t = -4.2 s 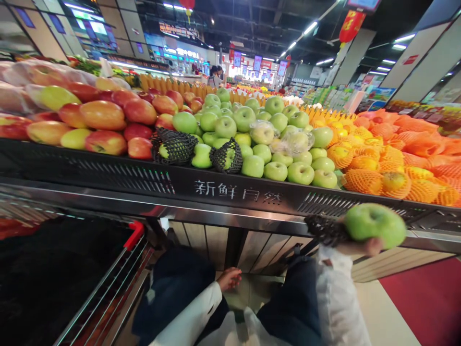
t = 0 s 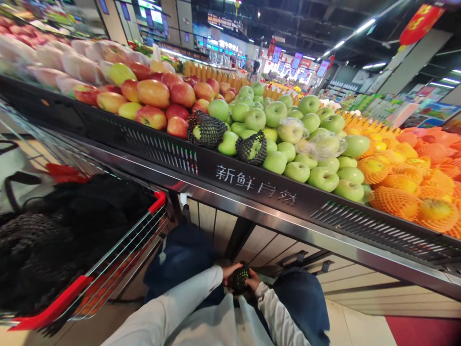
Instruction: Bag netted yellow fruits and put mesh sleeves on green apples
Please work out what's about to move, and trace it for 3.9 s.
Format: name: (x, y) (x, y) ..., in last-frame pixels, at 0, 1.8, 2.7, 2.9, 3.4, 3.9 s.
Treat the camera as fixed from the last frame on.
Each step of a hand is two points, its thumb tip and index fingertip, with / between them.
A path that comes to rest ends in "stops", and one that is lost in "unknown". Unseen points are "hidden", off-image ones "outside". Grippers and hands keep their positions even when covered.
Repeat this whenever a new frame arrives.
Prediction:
green apple: hidden (248, 268) (244, 271) (243, 275) (250, 272) (256, 229)
black foam mesh sleeve: (239, 279) (241, 266) (236, 267) (235, 274) (245, 270) (241, 229)
left hand: (246, 262)/(239, 277) (239, 259)/(245, 251) (240, 249)/(240, 251) (245, 258)/(239, 255) (248, 283)/(249, 259) (256, 245)/(250, 210)
right hand: (240, 280)/(241, 270) (246, 262)/(246, 262) (239, 275)/(243, 259) (240, 275)/(241, 263) unknown

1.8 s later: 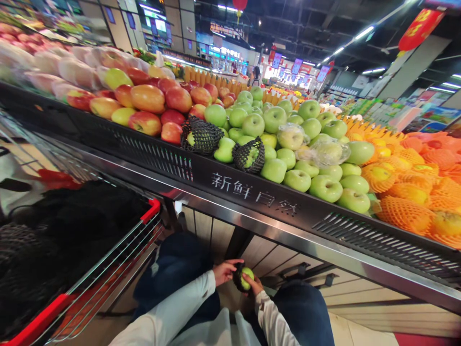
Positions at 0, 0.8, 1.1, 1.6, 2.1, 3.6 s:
green apple: (246, 279) (242, 283) (241, 287) (248, 285) (254, 240) (233, 125)
black foam mesh sleeve: (238, 277) (234, 278) (232, 286) (242, 282) (238, 240) (234, 125)
left hand: (236, 271)/(243, 261) (238, 259)/(237, 262) (242, 269)/(236, 265) (245, 299)/(246, 271) (253, 261)/(246, 221) (147, 209)/(132, 204)
right hand: (244, 274)/(244, 273) (236, 289)/(240, 270) (237, 288)/(238, 275) unknown

